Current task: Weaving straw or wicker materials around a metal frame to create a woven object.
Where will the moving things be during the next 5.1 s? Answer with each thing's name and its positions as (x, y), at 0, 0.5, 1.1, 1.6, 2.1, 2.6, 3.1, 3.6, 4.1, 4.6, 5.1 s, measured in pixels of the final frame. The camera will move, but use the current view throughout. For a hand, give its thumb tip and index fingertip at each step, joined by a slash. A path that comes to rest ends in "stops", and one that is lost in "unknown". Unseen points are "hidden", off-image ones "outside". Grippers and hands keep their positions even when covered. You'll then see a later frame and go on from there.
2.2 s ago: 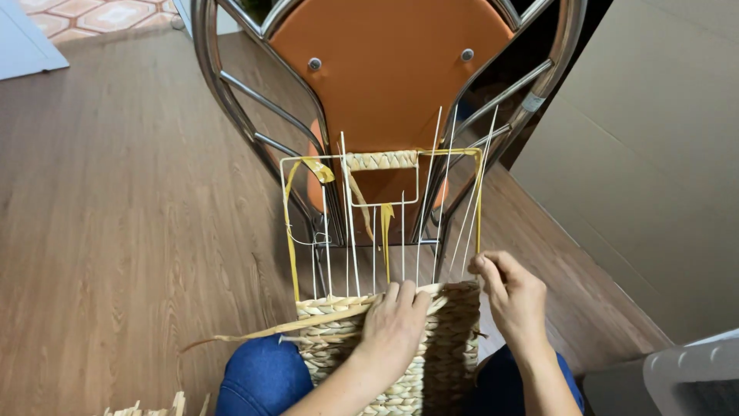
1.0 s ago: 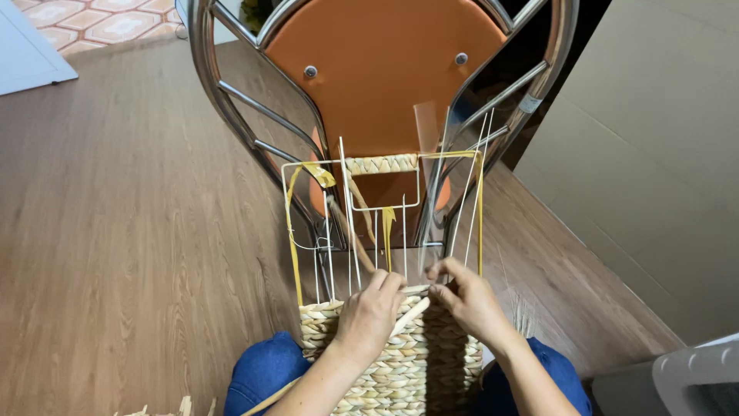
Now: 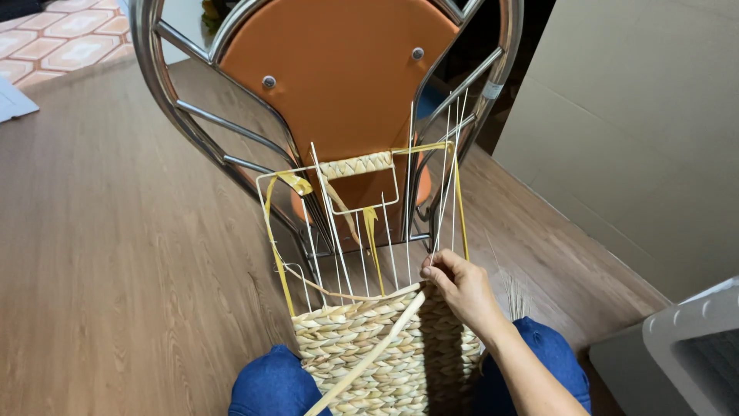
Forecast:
long tapered straw strand: (369, 358) (330, 376) (340, 370) (364, 355) (364, 355) (390, 312) (220, 272) (392, 102) (283, 312) (268, 333) (195, 357)
long pale straw strand: hidden outside outside (259, 397) (268, 381) (227, 380) (215, 384) outside (274, 404) (290, 389) (214, 360)
left hand: (298, 393)/(285, 386) outside outside (402, 290)/(407, 283) (419, 287)/(414, 279) (408, 322)/(400, 284) (393, 283)/(384, 278) (417, 292)/(417, 293) (395, 316)/(383, 299) (389, 309)/(389, 291) (363, 306)/(348, 296)
right hand: (428, 267)/(428, 268) (422, 273)/(424, 277) (424, 272)/(425, 270) (436, 282)/(436, 280) (438, 300)/(437, 294) (415, 256)/(419, 258) (403, 285)/(407, 277) (417, 278)/(414, 275) (408, 274)/(410, 274) (410, 273)/(411, 271) (396, 299)/(391, 286)

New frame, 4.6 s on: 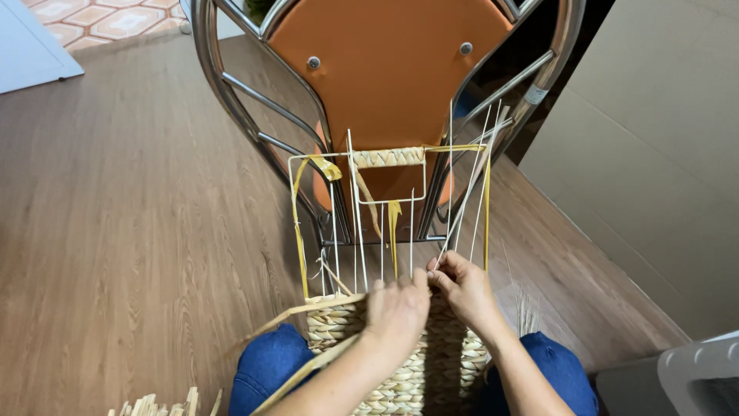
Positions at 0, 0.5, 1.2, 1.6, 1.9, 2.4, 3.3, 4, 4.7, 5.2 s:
long tapered straw strand: (303, 309) (240, 320) (281, 194) (294, 219) (303, 215) (268, 305) (252, 328) (412, 140) (353, 328) (347, 332)
long pale straw strand: (306, 370) (240, 331) (241, 359) (244, 346) (249, 351) (406, 309) (290, 209) (230, 383) (181, 383) (233, 302)
left hand: (409, 305)/(411, 286) (386, 298)/(372, 286) (407, 314)/(400, 285) (408, 276)/(405, 272) (412, 279)/(417, 282) (408, 297)/(406, 276) (402, 296)/(386, 283) (387, 268)/(387, 249) (353, 294)/(353, 290) (346, 318)/(337, 318)
right hand: (434, 271)/(434, 270) (418, 295)/(414, 282) (422, 280)/(422, 274) (420, 286)/(418, 275) (424, 281)/(424, 276) (420, 289)/(413, 282) (400, 281)/(406, 275) (408, 279)/(409, 278) (408, 275)/(405, 266) (405, 277)/(406, 266)

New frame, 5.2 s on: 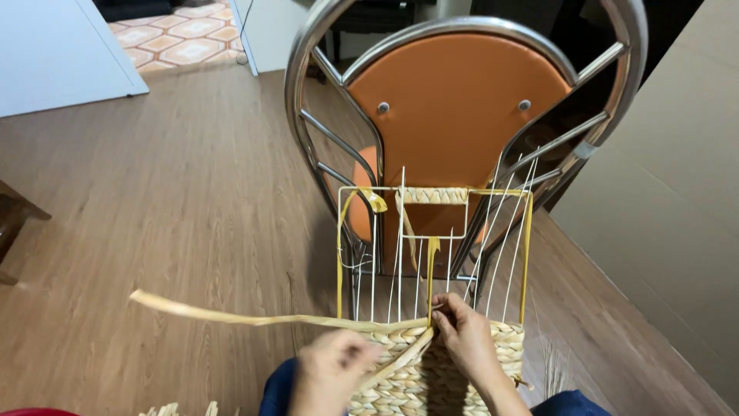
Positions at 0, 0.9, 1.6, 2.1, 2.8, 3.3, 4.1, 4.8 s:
long tapered straw strand: (395, 364) (282, 357) (310, 256) (298, 332) (308, 316) (274, 353) (275, 336) (328, 254)
long pale straw strand: (266, 320) (290, 332) (279, 353) (298, 347) (256, 344) (268, 320) (276, 359) (274, 356)
left hand: (377, 348)/(368, 348) (406, 319)/(410, 314) (407, 314)/(414, 320) (402, 347)/(388, 324) (396, 314)/(392, 320) (388, 311)/(393, 293) (373, 332)/(370, 315) (386, 306)/(388, 303)
right hand: (435, 313)/(436, 302) (419, 330)/(417, 311) (425, 315)/(421, 310) (418, 310)/(422, 304) (405, 316)/(407, 308) (403, 317)/(404, 311) (402, 316)/(396, 303) (396, 312)/(399, 304)

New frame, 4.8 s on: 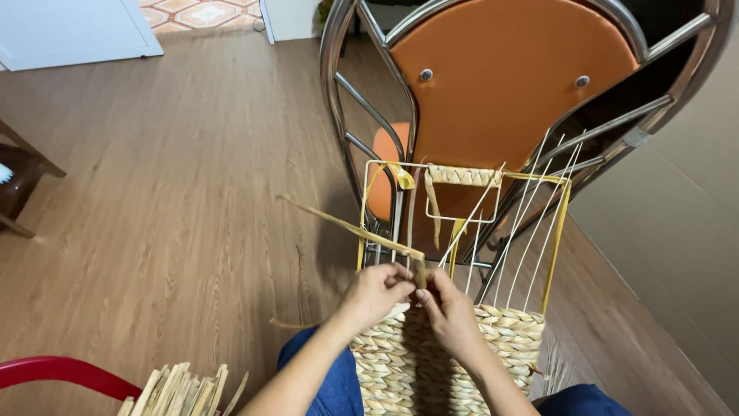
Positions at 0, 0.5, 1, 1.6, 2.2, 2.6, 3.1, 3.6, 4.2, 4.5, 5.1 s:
long tapered straw strand: (352, 229) (310, 228) (277, 324) (275, 342) (313, 260) (353, 299) (291, 305) (317, 299) stops
long pale straw strand: (294, 325) (344, 316) (397, 307) (340, 218) (379, 314) (361, 319) (363, 313) (247, 337) (266, 354) (277, 353) (277, 361)
tan straw strand: hidden hidden hidden hidden hidden hidden hidden hidden (168, 382) (143, 388) (64, 240)
left hand: (409, 284)/(410, 282) (396, 297)/(392, 259) (394, 331)/(390, 294) (391, 295)/(384, 295) (377, 303)/(368, 269) (345, 303)/(332, 303) (376, 325)/(367, 305) (356, 340)/(361, 322) (176, 384)/(165, 381) (163, 392)/(144, 388) (73, 260)/(78, 242)
right hand: (418, 291)/(421, 284) (411, 295)/(408, 290) (416, 284)/(422, 278) (399, 294)/(400, 286) (396, 299)/(393, 286) (394, 291)/(402, 288) (413, 285)/(408, 270) (393, 305)/(393, 280) (397, 306)/(396, 274) stops

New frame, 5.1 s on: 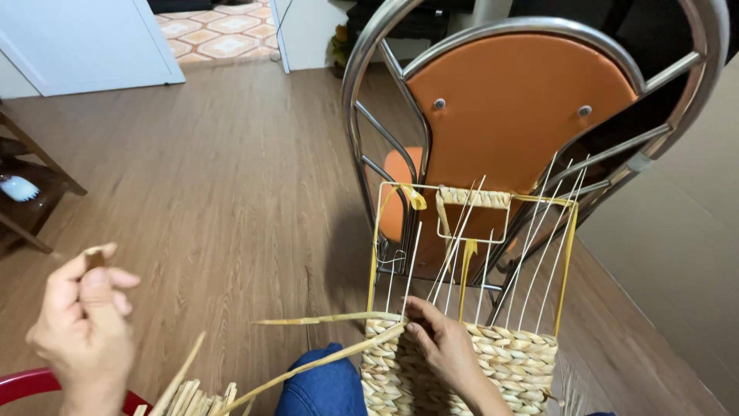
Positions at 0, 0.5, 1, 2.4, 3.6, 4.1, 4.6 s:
long tapered straw strand: (329, 318) (329, 318) (296, 324) (265, 330) (343, 337) (265, 340) (265, 324)
long pale straw strand: (306, 367) (257, 377) (257, 377) (220, 342) (254, 307) (227, 357) (245, 350)
tan straw strand: (95, 257) (285, 343) (283, 342) (259, 345) (239, 355) (237, 352) (279, 347)
left hand: (105, 275)/(111, 258) (387, 305)/(391, 299) (387, 313)/(387, 305) (369, 324)/(363, 314) (335, 309)/(329, 304) (364, 312)/(354, 304) (373, 339)/(358, 325)
right hand: (409, 326)/(408, 299) (412, 325)/(410, 296) (415, 319)/(418, 316) (390, 324)/(388, 311) (384, 314)/(389, 308) (390, 306)/(396, 307) (389, 303)/(396, 306)

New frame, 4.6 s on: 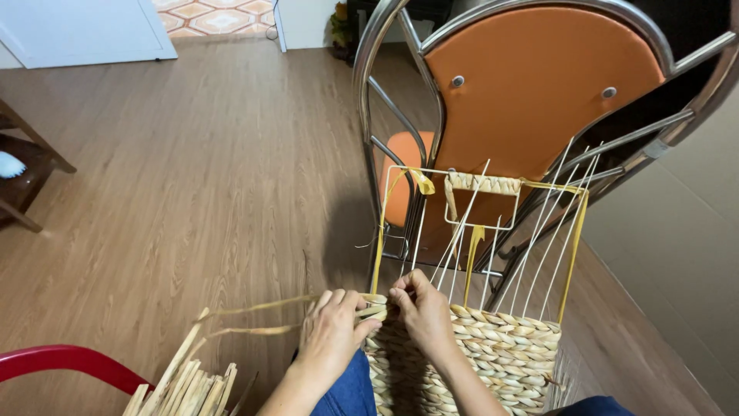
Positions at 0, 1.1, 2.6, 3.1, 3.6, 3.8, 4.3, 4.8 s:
long tapered straw strand: (268, 305) (279, 339) (321, 274) (323, 276) (328, 246) (320, 258) (334, 246) (342, 245)
long pale straw strand: (260, 330) (303, 197) (244, 284) (308, 270) (293, 226) (286, 250) (312, 254) (334, 231)
tan straw strand: (283, 328) hidden (341, 324) (346, 310) (350, 298) (352, 293) (389, 251) (398, 217)
left hand: (377, 323)/(362, 308) (372, 299)/(363, 296) (269, 291)/(286, 290) (339, 309)/(337, 315) (362, 306)/(362, 296) (366, 293)/(359, 279) (381, 283)/(393, 288) (374, 285)/(374, 300)
right hand: (393, 287)/(400, 291) (382, 293)/(388, 283) (381, 280)/(378, 264) (358, 296)/(363, 286) (349, 275)/(356, 263) (355, 277)/(351, 265) (398, 288)/(399, 269) (422, 275)/(413, 267)

